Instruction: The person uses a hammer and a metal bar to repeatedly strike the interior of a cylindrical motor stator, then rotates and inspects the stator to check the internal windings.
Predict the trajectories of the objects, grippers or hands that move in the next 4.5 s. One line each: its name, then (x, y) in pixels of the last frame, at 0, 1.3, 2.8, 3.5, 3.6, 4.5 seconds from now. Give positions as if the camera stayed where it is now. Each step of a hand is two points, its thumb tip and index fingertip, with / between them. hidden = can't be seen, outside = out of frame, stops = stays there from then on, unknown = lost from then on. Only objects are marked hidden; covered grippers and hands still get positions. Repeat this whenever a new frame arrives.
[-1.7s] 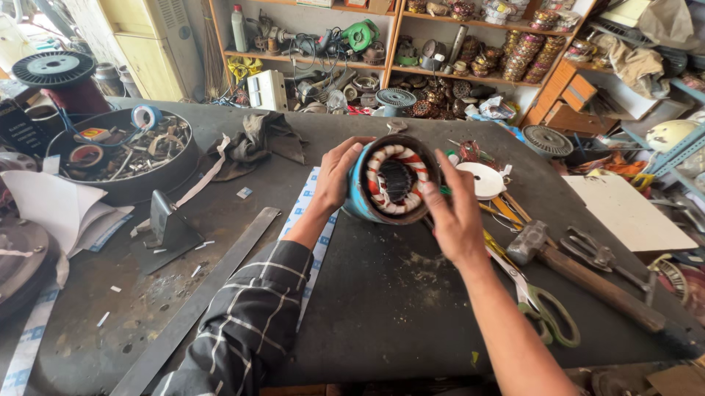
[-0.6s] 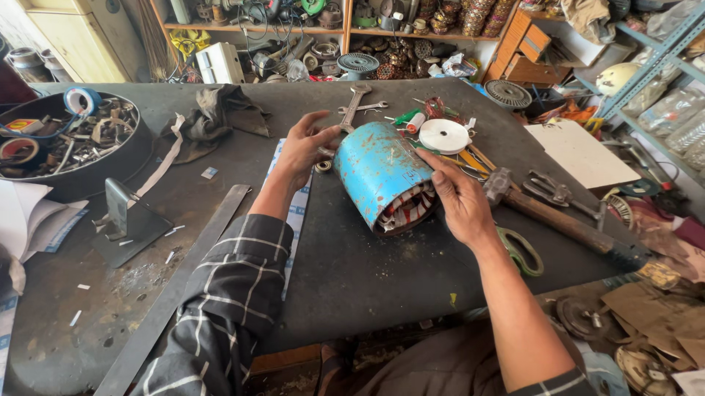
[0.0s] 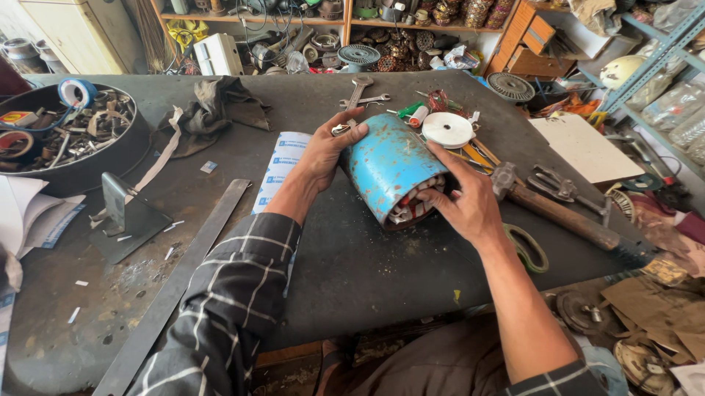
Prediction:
blue cylindrical motor stator: (394, 172) (403, 186) (412, 202) (505, 259) stops
long flat metal bar: (172, 286) (172, 286) (172, 286) (172, 286) (179, 281) outside
left hand: (365, 128)/(365, 109) (380, 141)/(366, 111) (363, 110)/(353, 109) (154, 335)/(116, 289) (165, 341)/(130, 285) outside
right hand: (416, 197)/(434, 142) (440, 204)/(441, 170) (429, 202)/(426, 175) (482, 204)/(479, 177) (479, 206)/(477, 176) (459, 228)/(455, 189)

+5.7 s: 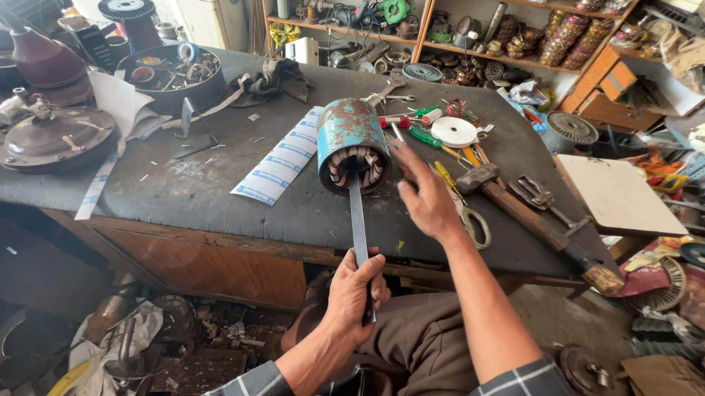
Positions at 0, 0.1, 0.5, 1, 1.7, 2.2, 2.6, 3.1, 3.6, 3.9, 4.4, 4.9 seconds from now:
long flat metal bar: (360, 242) (360, 242) (357, 242) (355, 238) (356, 244) (364, 245) (369, 241) (379, 250) (378, 244) (377, 243) (382, 253) (386, 245)
red-headed mallet with steel shaft and gray grip: (401, 141) (401, 141) (406, 147) (448, 130) (421, 229) (441, 227) (439, 208) (456, 225) (452, 232) (445, 224) (431, 220) (454, 227)
left hand: (381, 258)/(375, 252) (381, 258)/(376, 253) (378, 259)/(374, 252) (376, 259)/(373, 253) (379, 269)/(375, 263) (388, 262)/(383, 260) (391, 263)/(387, 260) (402, 280)/(398, 272) (401, 267)/(397, 262) (399, 273)/(398, 263) (405, 285)/(403, 272) (410, 273)/(408, 261)
right hand: (402, 183)/(399, 137) (415, 175)/(419, 133) (415, 174)/(425, 154) (453, 181)/(459, 152) (434, 271)/(440, 235) (452, 276)/(462, 240) (445, 259)/(456, 220) (464, 274)/(475, 238) (462, 276)/(472, 240) (458, 268)/(466, 231) (442, 265)/(448, 227) (464, 273)/(476, 237)

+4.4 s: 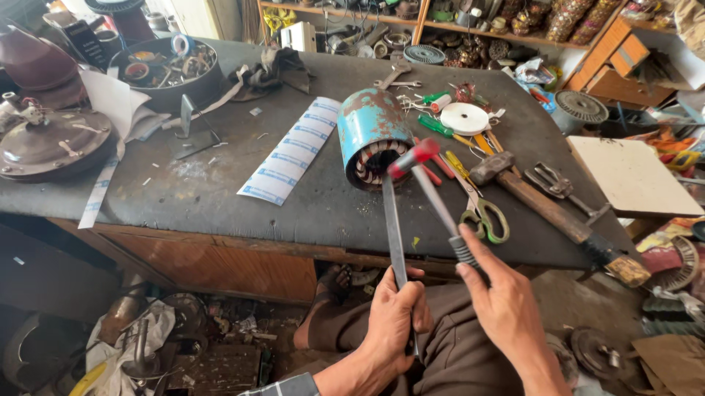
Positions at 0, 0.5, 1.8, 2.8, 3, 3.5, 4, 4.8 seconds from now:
long flat metal bar: (398, 255) (401, 246) (405, 251) (409, 255) (409, 250) (417, 249) (421, 248) (421, 245)
red-headed mallet with steel shaft and gray grip: (448, 220) (472, 225) (477, 221) (503, 235) (510, 237) (470, 223) (468, 212) (472, 201)
left hand: (421, 286)/(418, 272) (426, 274)/(424, 261) (429, 282)/(427, 266) (433, 294)/(431, 279) (435, 283)/(433, 271) (444, 270)/(445, 268) stops
right hand: (461, 266)/(466, 226) (483, 272)/(494, 235) (488, 269)/(497, 230) (511, 287)/(522, 246) (518, 291)/(529, 250) (490, 272)/(492, 230) (492, 259)/(492, 216) (482, 251)/(486, 209)

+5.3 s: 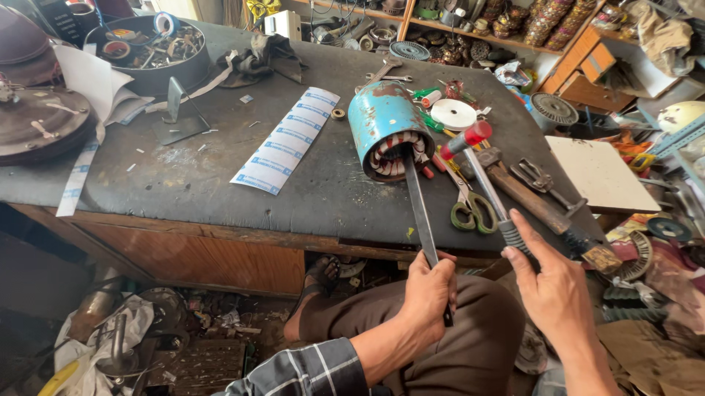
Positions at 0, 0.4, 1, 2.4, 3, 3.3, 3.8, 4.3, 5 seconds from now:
blue cylindrical motor stator: (389, 130) (389, 130) (389, 130) (389, 130) (389, 130) (389, 130) (389, 130) (389, 130) (378, 110)
long flat metal bar: (425, 234) (424, 234) (425, 234) (429, 231) (382, 257) (337, 251) (249, 208) (261, 160) (253, 159)
red-headed mallet with steel shaft and gray grip: (495, 201) (499, 207) (477, 191) (467, 200) (533, 228) (523, 234) (510, 209) (483, 198) (497, 203)
left hand: (451, 264)/(449, 258) (448, 260)/(447, 255) (450, 256)/(450, 253) (454, 255)/(455, 253) (397, 297)/(396, 291) (328, 299)/(320, 280) (230, 236)/(221, 214) (279, 171)/(258, 130) (374, 90)/(376, 96)
right hand: (506, 249)/(516, 209) (510, 254)/(519, 214) (496, 238)/(500, 198) (487, 238)/(486, 199) (548, 278)/(556, 241) (539, 285)/(549, 249) (521, 239)/(529, 207) (489, 207)/(491, 171) (394, 139)/(406, 105)

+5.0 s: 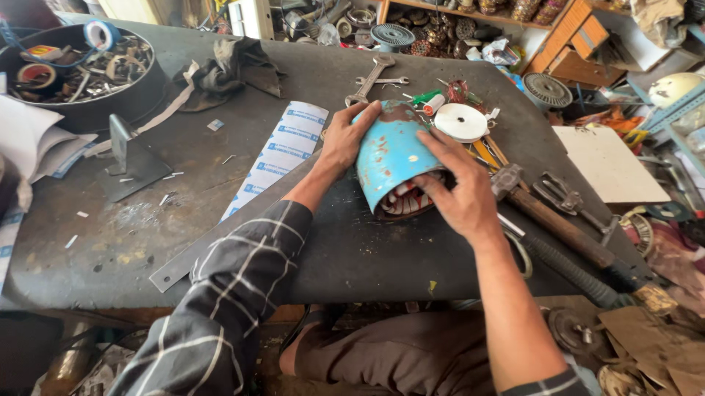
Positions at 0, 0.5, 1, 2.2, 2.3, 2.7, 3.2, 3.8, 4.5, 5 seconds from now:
blue cylindrical motor stator: (401, 161) (375, 175) (403, 181) stops
long flat metal bar: (233, 222) (233, 222) (233, 222) (252, 331) (301, 363) (450, 387) (459, 337) (465, 329) (459, 328) (460, 336)
red-headed mallet with steel shaft and gray grip: (522, 235) (522, 235) (522, 235) (522, 235) (522, 235) (522, 235) (526, 231) (530, 232) (496, 257) (482, 273)
left hand: (377, 106)/(376, 109) (396, 104)/(356, 111) (452, 114)/(406, 111) (223, 378)/(221, 336) outside/(260, 376) outside (471, 319)/(467, 310) (474, 309)/(470, 302) (468, 317)/(469, 305) (468, 327)/(476, 317)
right hand: (411, 177)/(422, 131) (418, 192)/(423, 162) (455, 201)/(452, 160) (509, 249)/(500, 223) (467, 307)/(441, 288) (430, 299)/(411, 287) (539, 246)/(549, 216) (548, 284)/(539, 248) (535, 323)/(534, 275) (513, 330)/(505, 280)

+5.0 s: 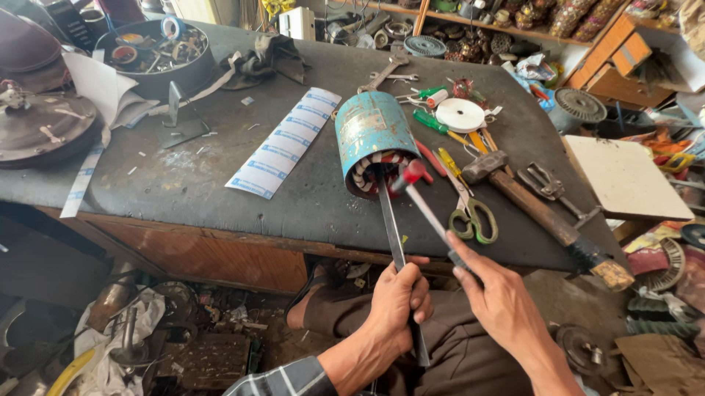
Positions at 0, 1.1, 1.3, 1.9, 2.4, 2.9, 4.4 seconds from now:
long flat metal bar: (400, 262) (403, 256) (402, 257) (405, 256) (407, 255) (419, 273) (343, 281)
red-headed mallet with steel shaft and gray grip: (443, 233) (477, 233) (470, 219) (485, 238) (468, 218) (487, 240) (558, 293)
left hand: (418, 269)/(427, 262) (423, 265)/(428, 258) (423, 265)/(427, 260) (426, 264)/(430, 257) (429, 261)/(432, 255) (440, 286)/(443, 279) (344, 328)/(356, 322)
right hand: (453, 270)/(449, 228) (484, 276)/(489, 237) (473, 265)/(480, 225) (489, 276)/(495, 236) (474, 258)/(478, 217) (496, 285)/(498, 243) (559, 337)/(568, 296)

